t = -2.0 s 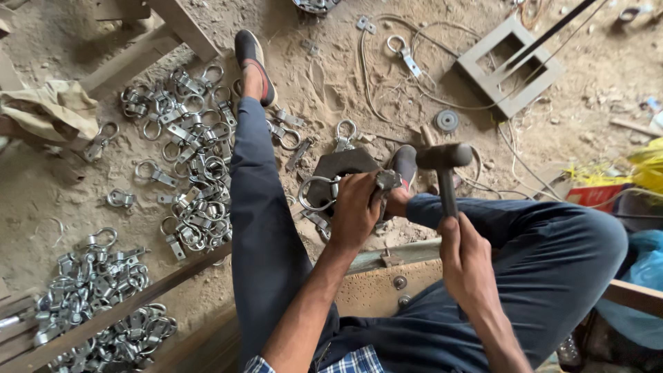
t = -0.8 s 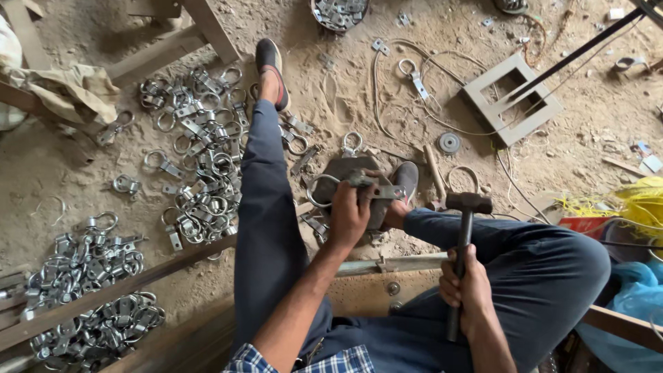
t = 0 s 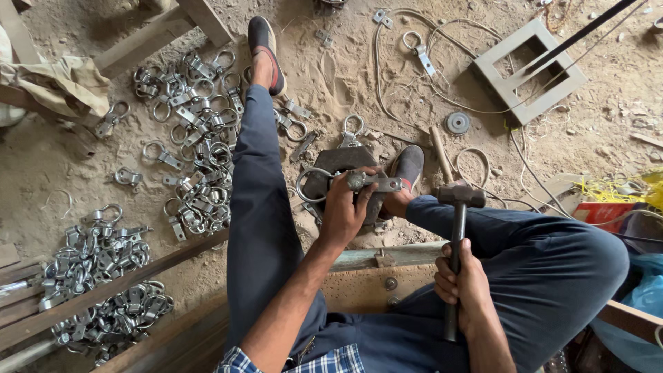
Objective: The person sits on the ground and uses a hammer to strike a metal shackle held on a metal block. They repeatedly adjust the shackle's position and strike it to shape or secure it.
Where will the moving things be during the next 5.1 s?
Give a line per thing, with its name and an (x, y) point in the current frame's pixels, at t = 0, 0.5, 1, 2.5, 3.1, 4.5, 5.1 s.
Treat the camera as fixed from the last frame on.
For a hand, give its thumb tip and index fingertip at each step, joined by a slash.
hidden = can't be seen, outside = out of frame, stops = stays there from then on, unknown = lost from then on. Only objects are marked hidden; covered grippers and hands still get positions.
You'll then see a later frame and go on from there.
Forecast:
steel hammer with dark handle: (458, 231) (449, 230) (633, 238) outside (463, 227) (441, 232) (464, 233)
steel punch: (356, 183) (374, 186) (387, 184) (394, 184) (373, 179) (387, 190) (411, 194)
steel ring shackle with flat strap: (338, 184) (333, 185) (340, 184) (347, 183) (346, 177) (347, 179) (367, 182)
left hand: (376, 184)/(376, 174) (380, 188)/(379, 174) (388, 188)/(392, 173) (393, 188)/(398, 172) (385, 180)/(388, 171) (392, 196)/(389, 184) (412, 203)/(410, 183)
right hand: (467, 238)/(444, 255) (455, 244)/(434, 260) (509, 281)/(505, 270) (565, 245)/(535, 250) (471, 248)/(449, 264) (443, 253)/(434, 270) (456, 261)/(462, 258)

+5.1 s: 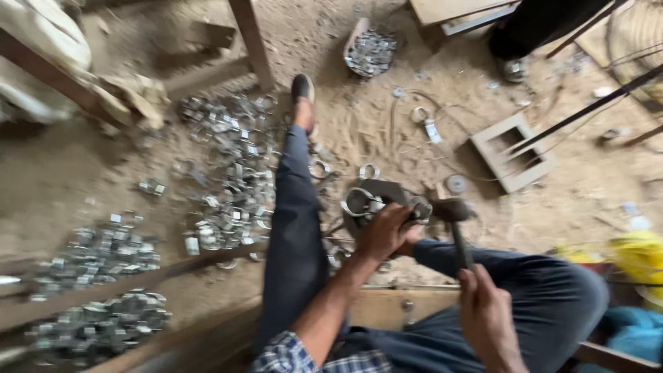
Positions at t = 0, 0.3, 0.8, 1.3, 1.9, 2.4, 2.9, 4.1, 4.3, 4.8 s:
steel hammer with dark handle: (460, 243) (635, 264) (459, 241) (440, 237) (447, 237) (444, 235) (442, 236) (425, 170) (436, 177) (443, 188)
steel punch: (414, 216) (399, 214) (390, 201) (302, 206) (394, 157) (359, 186) (300, 192) (317, 210) (318, 204) (325, 196)
steel ring shackle with flat strap: (375, 206) (362, 202) (366, 202) (365, 201) (366, 208) (376, 200) (371, 204) (373, 198) (379, 199) (381, 196)
left hand: (415, 223)/(414, 207) (400, 217)/(399, 211) (398, 208)/(399, 206) (327, 208)/(314, 202) (385, 175)/(389, 159) (361, 205)/(367, 184) (329, 204)/(316, 202) (334, 210)/(328, 223) (326, 202)/(330, 213) (341, 197)/(341, 192)
right hand: (455, 265)/(458, 266) (531, 283)/(515, 280) (475, 263)/(448, 284) (440, 238)/(432, 255) (445, 240)/(437, 257) (442, 246)/(438, 255) (440, 239)/(435, 256) (403, 192)/(414, 195) (411, 197)/(420, 200) (416, 205)/(427, 211)

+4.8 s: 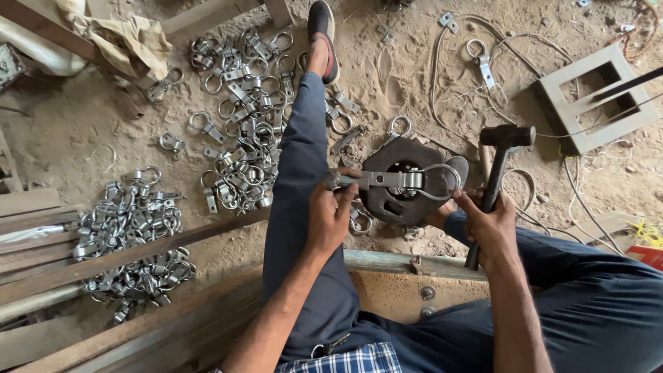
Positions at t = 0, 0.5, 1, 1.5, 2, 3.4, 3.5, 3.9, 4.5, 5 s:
steel hammer with dark handle: (496, 173) (491, 180) (477, 214) (430, 214) (462, 247) (464, 135) (463, 127) (450, 127) (480, 146) (502, 178)
steel punch: (337, 181) (352, 183) (371, 183) (377, 180) (328, 172) (343, 192) (341, 192) (334, 195) (336, 178) (319, 174)
steel ring shackle with flat strap: (409, 180) (406, 183) (411, 184) (407, 179) (404, 184) (402, 180) (400, 176) (394, 175) (413, 174) (414, 180)
left hand: (356, 185)/(357, 177) (368, 185)/(366, 177) (372, 192)/(373, 173) (380, 192)/(377, 175) (340, 177)/(348, 174) (370, 211)/(354, 198) (371, 208)/(352, 201) (364, 216)/(349, 197) (363, 185)/(343, 196) (337, 176)/(332, 162)
right hand: (456, 193)/(470, 200) (452, 200)/(466, 209) (477, 243)/(464, 264) (443, 260)/(457, 236) (456, 281)/(450, 295) (433, 157)/(447, 167) (432, 152)/(449, 160) (420, 148)/(435, 158) (446, 172)/(456, 178) (457, 193)/(470, 199)

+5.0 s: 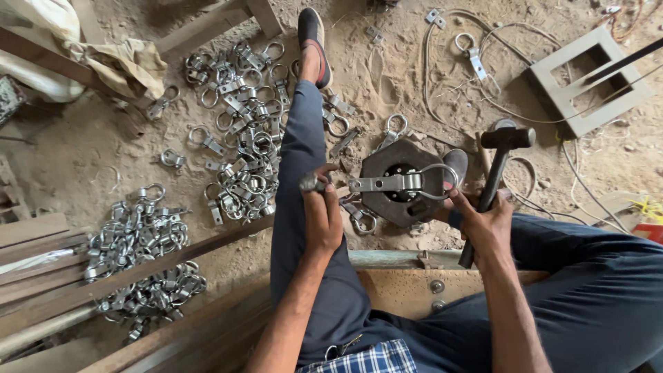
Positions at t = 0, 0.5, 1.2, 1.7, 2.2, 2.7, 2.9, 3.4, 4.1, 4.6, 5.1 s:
steel hammer with dark handle: (495, 174) (486, 173) (482, 172) (451, 222) (417, 227) (599, 250) (448, 226) (431, 215) (480, 228) (484, 224) (513, 201)
steel punch: (313, 184) (338, 181) (357, 185) (371, 187) (379, 193) (382, 184) (391, 201) (383, 191) (340, 183) (355, 182) (375, 182)
steel ring shackle with flat strap: (408, 182) (408, 182) (405, 182) (402, 189) (425, 190) (411, 188) (422, 201) (414, 191) (406, 182) stops
left hand: (331, 185)/(326, 171) (360, 186)/(358, 180) (373, 189)/(371, 180) (376, 192)/(369, 181) (386, 192)/(384, 180) (390, 193)/(383, 182) (392, 198)/(388, 183) (395, 191)/(392, 179) (362, 186)/(360, 179) (372, 187)/(369, 177) (380, 190)/(375, 177)
right hand: (452, 192)/(465, 197) (444, 192)/(458, 195) (447, 191)/(458, 201) (454, 257)/(455, 251) (432, 261)/(443, 235) (485, 248)/(481, 249) (457, 265)/(458, 254) (437, 255)/(441, 232) (489, 254)/(461, 264) (491, 252)/(463, 261) (511, 235)/(512, 235)

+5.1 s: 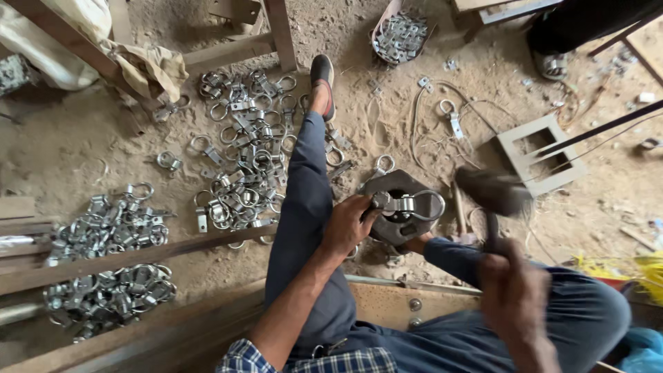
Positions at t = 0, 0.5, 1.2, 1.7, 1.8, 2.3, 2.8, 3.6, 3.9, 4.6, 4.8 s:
steel hammer with dark handle: (493, 228) (438, 240) (507, 237) (476, 253) (486, 262) (479, 257) (468, 258) (436, 226) (462, 252) (454, 259) (453, 261)
steel punch: (376, 204) (378, 205) (379, 210) (371, 204) (359, 201) (348, 186) (362, 186) (371, 196) (352, 191) stops
left hand: (380, 211)/(377, 199) (385, 215)/(382, 197) (385, 217)/(382, 207) (382, 212)/(378, 204) (373, 204)/(372, 199) (365, 190)/(364, 186) (374, 192)/(372, 185) (378, 205)/(373, 196) (367, 196)/(367, 192) stops
right hand: (491, 255)/(490, 257) (441, 269)/(454, 251) (503, 273)/(503, 276) (476, 277)/(466, 287) (485, 281)/(468, 291) (482, 271)/(459, 275) (469, 272)/(451, 281) (441, 250)/(431, 265) (471, 269)/(446, 281) (464, 273)/(442, 286) (462, 274)/(440, 289)

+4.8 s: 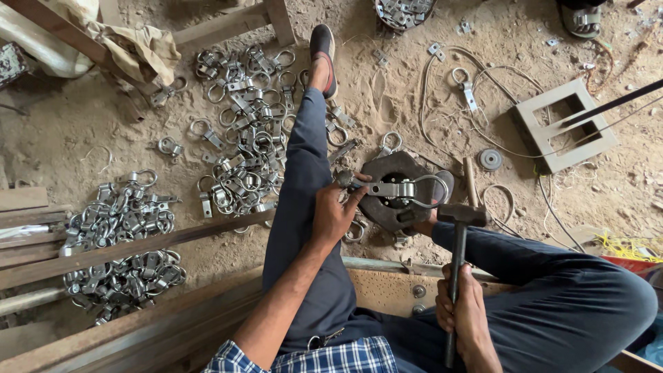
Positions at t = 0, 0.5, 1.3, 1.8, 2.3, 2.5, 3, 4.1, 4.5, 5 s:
steel hammer with dark handle: (458, 251) (476, 222) (483, 241) (476, 253) (431, 226) (630, 191) (435, 243) (464, 252) (494, 240) (477, 222)
steel punch: (349, 180) (374, 191) (345, 184) (346, 182) (367, 189) (367, 193) (372, 202) (337, 183) (318, 164) (336, 177)
left hand: (367, 187)/(366, 181) (378, 197)/(374, 189) (362, 188)/(362, 183) (364, 188)/(361, 182) (377, 196)/(370, 191) (371, 201)/(365, 192) (378, 205)/(375, 200) (355, 187)/(356, 180) (330, 171)/(330, 153) (363, 190)/(351, 170)
right hand: (468, 265)/(444, 280) (475, 256)/(473, 255) (496, 267)/(457, 251) (491, 269)/(455, 265) (442, 242)/(431, 247) (458, 248)/(452, 248) (448, 270)/(442, 279) (474, 258)/(453, 274) (507, 242)/(482, 253) (485, 217)/(477, 236)

